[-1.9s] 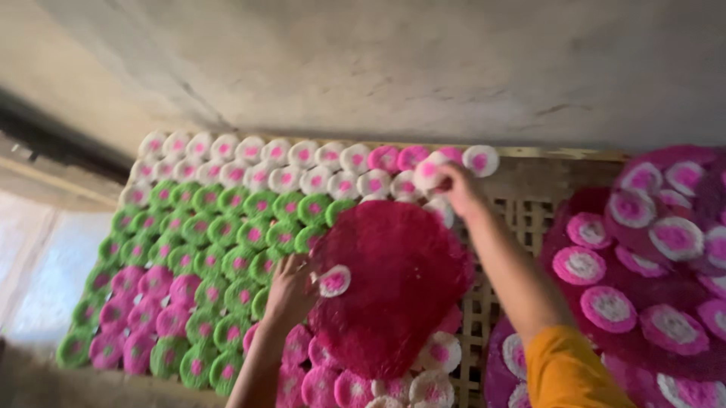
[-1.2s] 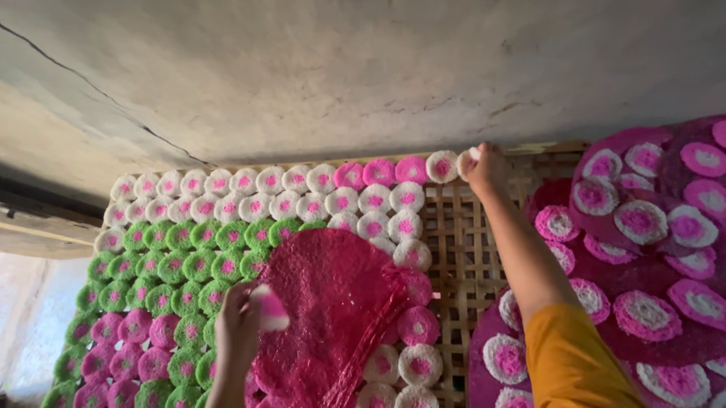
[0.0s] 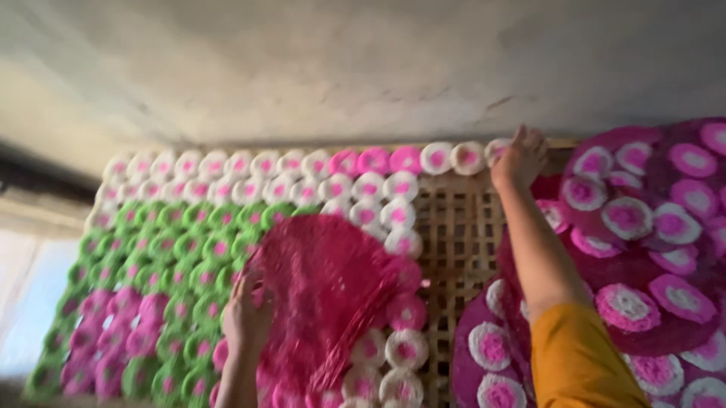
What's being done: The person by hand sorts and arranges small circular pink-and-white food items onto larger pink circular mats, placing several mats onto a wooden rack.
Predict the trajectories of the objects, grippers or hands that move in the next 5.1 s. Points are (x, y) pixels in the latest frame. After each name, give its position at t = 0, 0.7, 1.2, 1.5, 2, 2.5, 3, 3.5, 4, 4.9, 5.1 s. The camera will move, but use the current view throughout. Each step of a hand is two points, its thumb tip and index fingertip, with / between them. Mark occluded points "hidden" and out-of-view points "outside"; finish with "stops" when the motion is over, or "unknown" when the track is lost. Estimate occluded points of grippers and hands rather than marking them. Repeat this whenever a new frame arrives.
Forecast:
thin round magenta mat: (321, 304) (321, 298) outside outside outside outside outside outside hidden hidden hidden
round pink mat for white crackers: (624, 190) (624, 190) (624, 190) (624, 190) (633, 178) (642, 241) (588, 236) (595, 234) (618, 243) (306, 281) (306, 281)
dark red mat with pink crackers: (618, 281) (618, 281) (618, 281) (618, 281) (618, 281) (625, 306) hidden hidden hidden hidden hidden
left hand: (270, 290)/(263, 276) (245, 337)/(240, 323) (350, 315)/(348, 297) (541, 266)/(537, 252) (576, 192)/(560, 188) (535, 254)/(527, 251) (523, 242)/(507, 233) (526, 227)/(519, 214) (539, 233)/(534, 214) (295, 250)/(299, 235) (333, 246)/(334, 228)
right hand: (494, 157)/(517, 135) (362, 240)/(368, 230) outside outside (725, 233)/(720, 221) outside (688, 246)/(687, 248) (697, 211)/(690, 204) (677, 217)/(683, 220) (348, 296)/(353, 280) (342, 294)/(344, 284)

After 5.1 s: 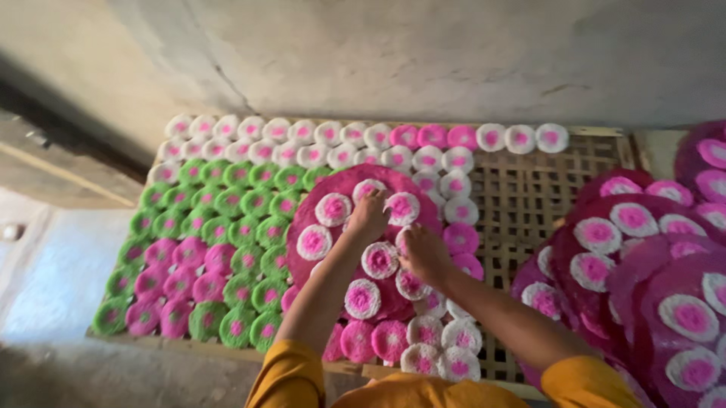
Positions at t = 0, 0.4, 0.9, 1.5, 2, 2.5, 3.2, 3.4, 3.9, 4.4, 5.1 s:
round pink mat for white crackers: (363, 241) (363, 241) (363, 241) (363, 241) (363, 241) (363, 241) (372, 244) (400, 237) (405, 225) (417, 213) (422, 219)
white cracker with pink center: (408, 240) (403, 239) (479, 179) (482, 160) stops
white cracker with pink center: (402, 209) (399, 209) (398, 203) (497, 150) (511, 156) stops
white cracker with pink center: (369, 192) (369, 192) (369, 192) (369, 192) (367, 195) (512, 157) (546, 159) stops
white cracker with pink center: hidden hidden hidden hidden hidden hidden hidden hidden (392, 184) (402, 180) (577, 132)
left hand: (387, 210)/(388, 193) (395, 206)/(389, 192) (398, 196)/(398, 189) (489, 165)/(488, 140) (365, 194)/(352, 190) (408, 184)/(405, 183) (370, 193)/(364, 180) (381, 179)/(371, 166) (342, 215)/(332, 198) (350, 202)/(350, 202) (414, 200)/(411, 190)
right hand: (400, 252)/(404, 242) (401, 254)/(404, 236) (485, 173)/(479, 176) (505, 151)/(499, 148) (513, 157)/(523, 143) (515, 158)/(518, 155) (451, 176)/(448, 170) (413, 183)/(413, 169) (452, 172)/(451, 174) (397, 182)/(391, 181) (580, 130)/(585, 126)

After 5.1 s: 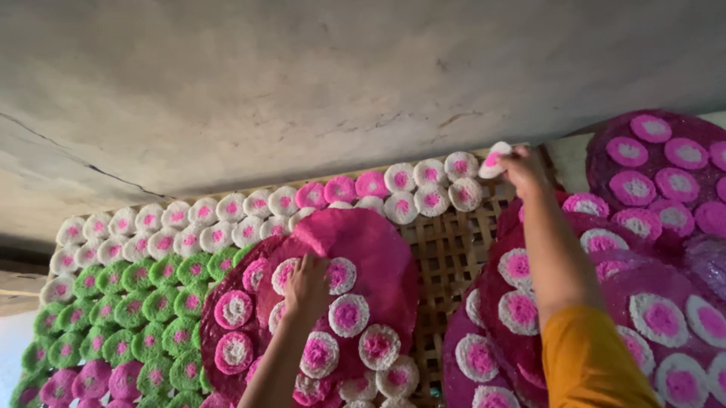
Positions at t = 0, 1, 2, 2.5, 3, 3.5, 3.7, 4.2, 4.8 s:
round pink mat for white crackers: (340, 292) (356, 277) (349, 289) (347, 276) (285, 288) (294, 294) stops
white cracker with pink center: (339, 275) (361, 267) (519, 162) stops
white cracker with pink center: (288, 277) (288, 277) (288, 277) (300, 270) (399, 217) (405, 234) (396, 236) stops
white cracker with pink center: (348, 315) (348, 315) (348, 315) (348, 315) (348, 315) (316, 307) (319, 305) (432, 229) (421, 235)
white cracker with pink center: (379, 347) (379, 347) (379, 347) (379, 347) (379, 347) (379, 347) (379, 347) (346, 335) (348, 336)
left hand: (329, 273)/(326, 262) (349, 280)/(342, 271) (268, 300)/(269, 294) (273, 300)/(277, 280) (203, 325)/(196, 315) (311, 309)/(295, 292) (322, 302)/(308, 291) (340, 337)/(328, 311) (359, 336)/(348, 317)
right hand: (498, 157)/(503, 150) (363, 266)/(359, 262) (451, 180)/(452, 171) (301, 277)/(306, 266) (408, 214)/(405, 211) (409, 233)/(415, 220) (382, 246)/(388, 236) (424, 229)/(427, 223) (421, 241)/(431, 216)

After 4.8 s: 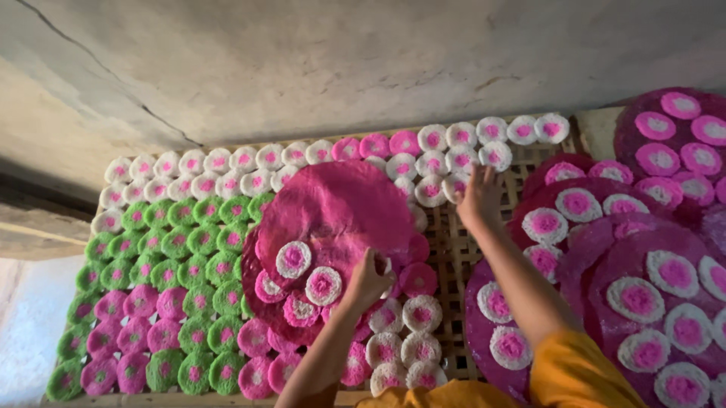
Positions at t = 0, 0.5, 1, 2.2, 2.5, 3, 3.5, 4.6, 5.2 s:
round pink mat for white crackers: (335, 232) (335, 232) (335, 232) (335, 232) (335, 232) (347, 233) (321, 245) outside outside
white cracker with pink center: (383, 275) (496, 181) stops
white cracker with pink center: (323, 286) (333, 275) (328, 280) (448, 207) (436, 214) stops
white cracker with pink center: (293, 258) (293, 258) (293, 258) (303, 258) (304, 258) (341, 250) (470, 206) (474, 213) (474, 213)
left hand: (394, 275)/(384, 259) (346, 270)/(336, 247) (326, 282)/(317, 275) (297, 260)/(289, 257) (305, 259)/(292, 253) (319, 267)/(286, 254) (258, 280)/(246, 270) (466, 283)/(460, 267) (525, 233)/(506, 210)
right hand: (457, 192)/(469, 167) (488, 180)/(492, 168) (488, 178)/(505, 157) (444, 206)/(448, 193) (438, 213)/(444, 193) (346, 244)/(343, 241) (479, 202)/(476, 197) outside outside

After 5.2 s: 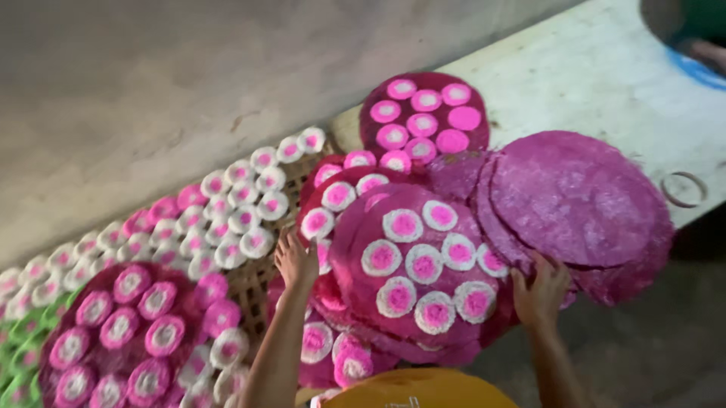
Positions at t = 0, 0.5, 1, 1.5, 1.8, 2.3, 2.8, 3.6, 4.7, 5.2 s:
round pink mat for white crackers: (576, 198) (576, 198) (575, 219) hidden hidden hidden hidden hidden hidden hidden
stack of empty purple mats: (573, 215) (573, 215) (583, 228) (631, 189) (607, 188) (587, 197) (602, 168) (622, 127) stops
stack of pink mats loaded with crackers: (408, 266) (408, 266) (408, 266) (408, 266) (408, 266) (408, 266) (408, 266) (434, 249) (439, 238) (513, 188)
left hand: (317, 240)/(295, 226) (320, 237)/(305, 222) (384, 258)/(383, 242) (507, 191)/(479, 176) (485, 214)/(455, 199) (440, 270)/(422, 260) (374, 335)/(351, 335) (454, 335)/(438, 324) (474, 319)/(434, 305) (545, 302)/(527, 282)
right hand: (521, 267)/(538, 249) (530, 253)/(557, 228) (571, 218)/(604, 197) (595, 175)/(586, 167) (537, 171)/(533, 152) (554, 163)/(551, 155) unknown

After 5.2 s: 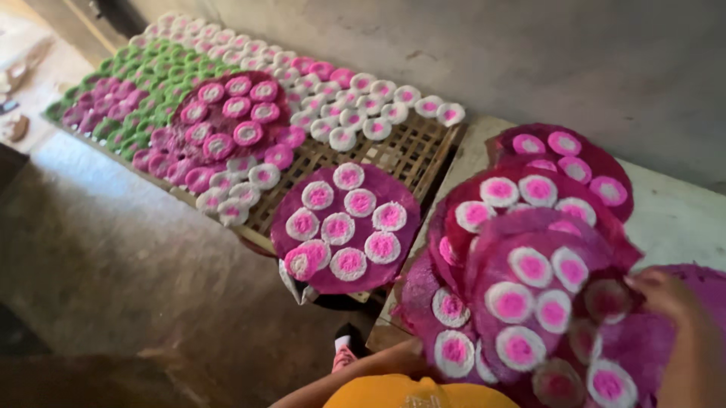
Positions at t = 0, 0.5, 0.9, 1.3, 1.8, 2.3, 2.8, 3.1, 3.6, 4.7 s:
round purple-pink mat with crackers: (344, 227) (320, 226) (323, 230) (304, 200) (202, 128) (221, 152) stops
stack of pink mats loaded with crackers: (533, 295) (516, 287) stops
white cracker with pink center: hidden hidden hidden hidden (240, 100) (238, 121) (360, 135) (363, 147) stops
white cracker with pink center: hidden hidden hidden hidden (230, 130) (230, 130) (223, 130) (236, 114) (390, 146) (403, 105)
white cracker with pink center: hidden hidden hidden hidden (200, 86) (200, 86) (200, 86) (200, 86) (218, 94) (365, 96)
left hand: (437, 377)/(446, 355) (294, 265)/(294, 254) (274, 248)/(268, 232) (255, 198)/(263, 186) (154, 87)/(161, 82) (214, 135)/(219, 116) (219, 127)/(218, 119) (235, 114)/(237, 105) (231, 107)/(231, 99) (247, 100)/(240, 94)
right hand: (629, 264)/(638, 261) (400, 218)/(400, 207) (391, 203)/(397, 200) (358, 158)/(363, 156) (258, 148)/(262, 149) (245, 110)/(247, 108) (363, 129)/(368, 131) (368, 142)/(378, 136) (382, 140)/(390, 141) (386, 110)/(398, 106)

